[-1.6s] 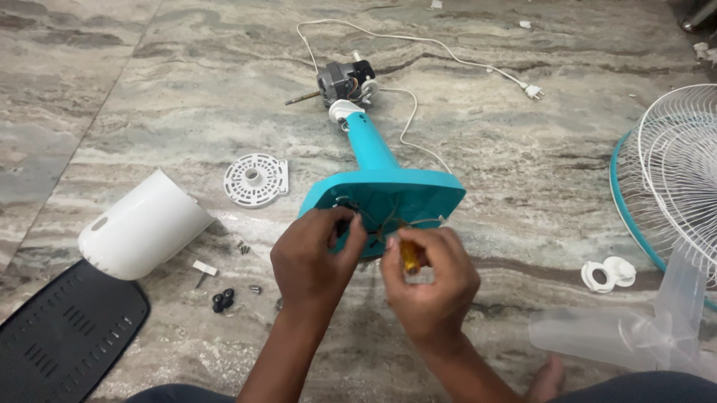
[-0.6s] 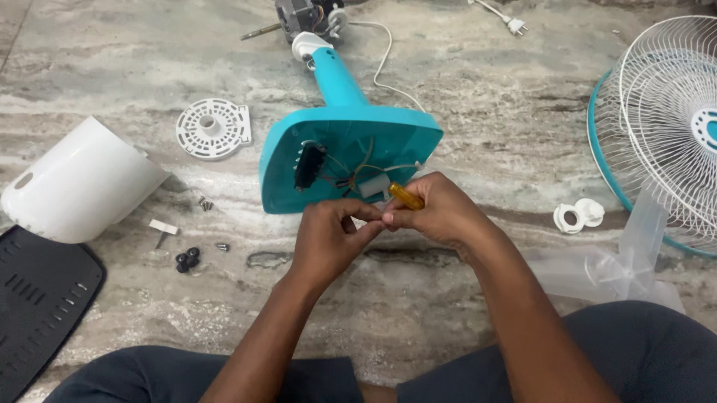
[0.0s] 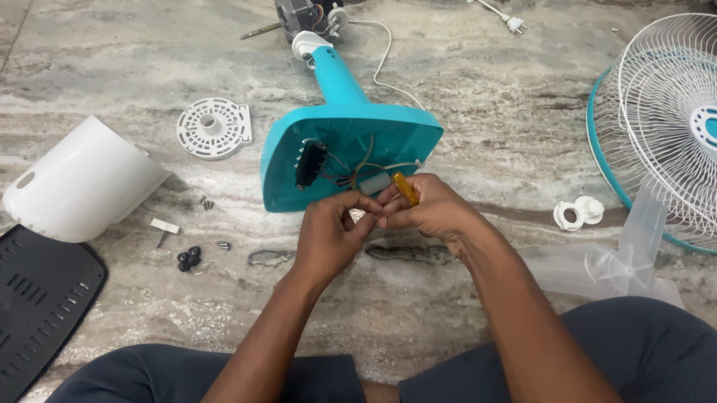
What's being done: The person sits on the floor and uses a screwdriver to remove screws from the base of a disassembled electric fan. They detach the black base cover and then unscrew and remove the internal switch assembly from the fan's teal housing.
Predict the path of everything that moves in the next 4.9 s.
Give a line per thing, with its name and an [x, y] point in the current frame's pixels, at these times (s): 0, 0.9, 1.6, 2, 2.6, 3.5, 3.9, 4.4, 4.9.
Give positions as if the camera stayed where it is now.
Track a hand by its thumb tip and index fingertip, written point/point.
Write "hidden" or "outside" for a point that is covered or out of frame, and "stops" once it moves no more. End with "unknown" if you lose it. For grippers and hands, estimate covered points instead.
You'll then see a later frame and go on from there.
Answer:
yellow-handled screwdriver: [406, 189] [431, 189] [431, 204] [416, 204] [352, 226] [331, 221] stops
teal fan stand with motor: [350, 127] [350, 127] [354, 142] [355, 144] [352, 134] [352, 128] stops
left hand: [374, 217]/[377, 212] [326, 208]/[315, 205] [299, 216]/[290, 181] [304, 211]/[291, 181] [299, 206]/[290, 179] [300, 202]/[297, 194] [301, 203]/[297, 193] [296, 208]/[299, 193] [286, 214]/[305, 193]
right hand: [380, 226]/[382, 205] [430, 200]/[436, 189] [428, 212]/[434, 205] [403, 207]/[410, 207] [354, 252]/[357, 228] [338, 239]/[336, 234] [338, 241]/[334, 240] [343, 235]/[334, 250] [337, 242]/[336, 241]

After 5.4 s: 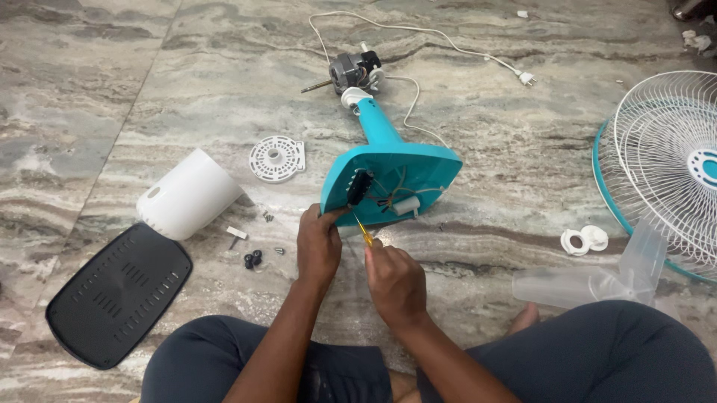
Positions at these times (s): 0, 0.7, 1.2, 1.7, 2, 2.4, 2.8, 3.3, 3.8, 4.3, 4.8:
left hand: [331, 225]/[347, 208] [353, 218]/[351, 217] [351, 217]/[349, 216] [335, 226]/[346, 208] [337, 226]/[348, 209] [349, 218]/[351, 219] [356, 218]/[352, 222] [356, 220]/[353, 222] [356, 222]/[359, 220] [358, 220]/[354, 215] [358, 221]/[354, 215]
right hand: [367, 251]/[373, 241] [355, 256]/[366, 243] [372, 250]/[358, 265] [365, 250]/[362, 262] [364, 253]/[374, 245] [368, 242]/[372, 237] [367, 244]/[374, 240] [368, 250]/[366, 232] [376, 249]/[364, 261] [371, 249]/[362, 262] [368, 253]/[374, 256]

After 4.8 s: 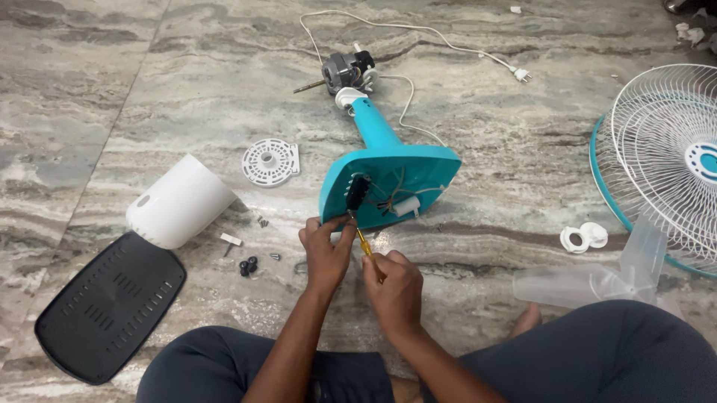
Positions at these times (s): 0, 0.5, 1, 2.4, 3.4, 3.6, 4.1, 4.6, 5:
left hand: [354, 226]/[350, 220] [355, 228]/[353, 224] [352, 228]/[356, 227] [350, 227]/[359, 227] [352, 225]/[355, 225] [351, 224]/[354, 225] [350, 225]/[354, 224] [350, 229]/[329, 233] [334, 233]/[318, 233]
right hand: [365, 259]/[371, 261] [364, 259]/[376, 266] [374, 256]/[356, 271] [364, 264]/[370, 258] [369, 264]/[361, 263] [369, 265]/[360, 263] [369, 260]/[357, 263] [370, 258]/[361, 260] [370, 254]/[367, 262]

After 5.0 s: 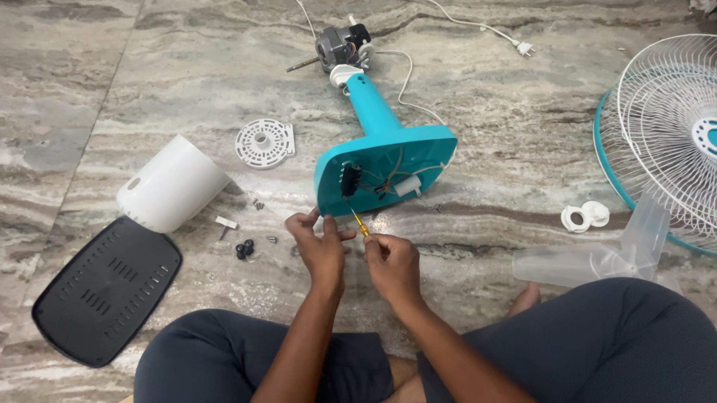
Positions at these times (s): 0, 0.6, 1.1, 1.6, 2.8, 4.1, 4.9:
left hand: [330, 218]/[315, 218] [349, 214]/[347, 216] [350, 215]/[347, 212] [338, 219]/[337, 206] [345, 213]/[344, 209] [350, 212]/[347, 215] [355, 213]/[349, 219]
right hand: [367, 239]/[364, 247] [367, 242]/[370, 229] [357, 242]/[365, 228] [364, 247]/[358, 260] [367, 252]/[364, 246] [360, 251]/[355, 249] [366, 243]/[376, 237]

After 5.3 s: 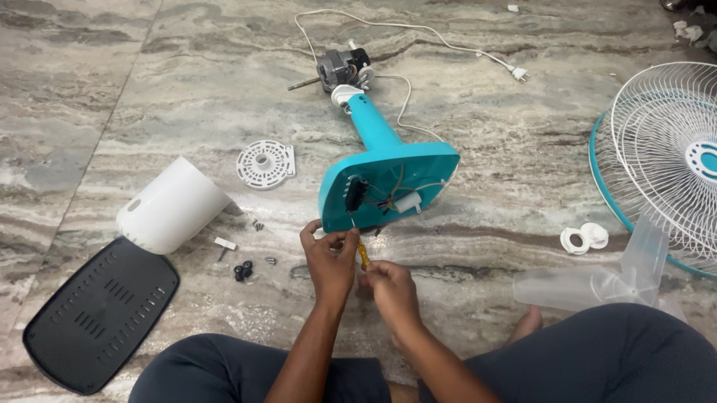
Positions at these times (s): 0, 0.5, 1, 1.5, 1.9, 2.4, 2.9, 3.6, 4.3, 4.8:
yellow-handled screwdriver: [363, 252] [363, 244] [369, 250] [364, 253] [365, 246] [363, 252] [364, 246] [368, 243] [376, 242] [374, 238]
left hand: [356, 230]/[352, 238] [347, 231]/[349, 226] [354, 229]/[352, 232] [357, 229]/[352, 235] [351, 231]/[351, 228] [360, 230]/[353, 234] [357, 230]/[351, 230] [345, 232]/[338, 220] [344, 232]/[340, 220] [349, 223]/[349, 223]
right hand: [368, 269]/[360, 266] [367, 265]/[369, 261] [361, 268]/[377, 263] [369, 266]/[358, 270] [366, 266]/[373, 262] [361, 264]/[373, 255] [368, 265]/[357, 271] [373, 259]/[377, 249] [383, 247]/[381, 241] [382, 253]/[377, 246]

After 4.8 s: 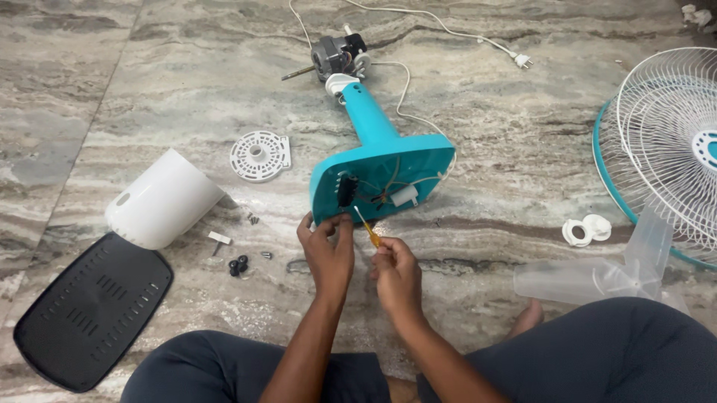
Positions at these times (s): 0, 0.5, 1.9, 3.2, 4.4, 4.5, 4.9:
yellow-handled screwdriver: [371, 233] [368, 236] [368, 246] [364, 237] [361, 237] [362, 237] [370, 248]
left hand: [346, 217]/[345, 218] [344, 213]/[342, 224] [341, 214]/[354, 214] [346, 221]/[358, 215] [344, 217]/[358, 217] [345, 218]/[359, 215] [344, 212]/[355, 229]
right hand: [379, 248]/[375, 241] [377, 250]/[373, 243] [366, 250]/[371, 237] [367, 250]/[366, 243] [367, 248]/[361, 243] [364, 252]/[363, 243] [361, 255]/[371, 242]

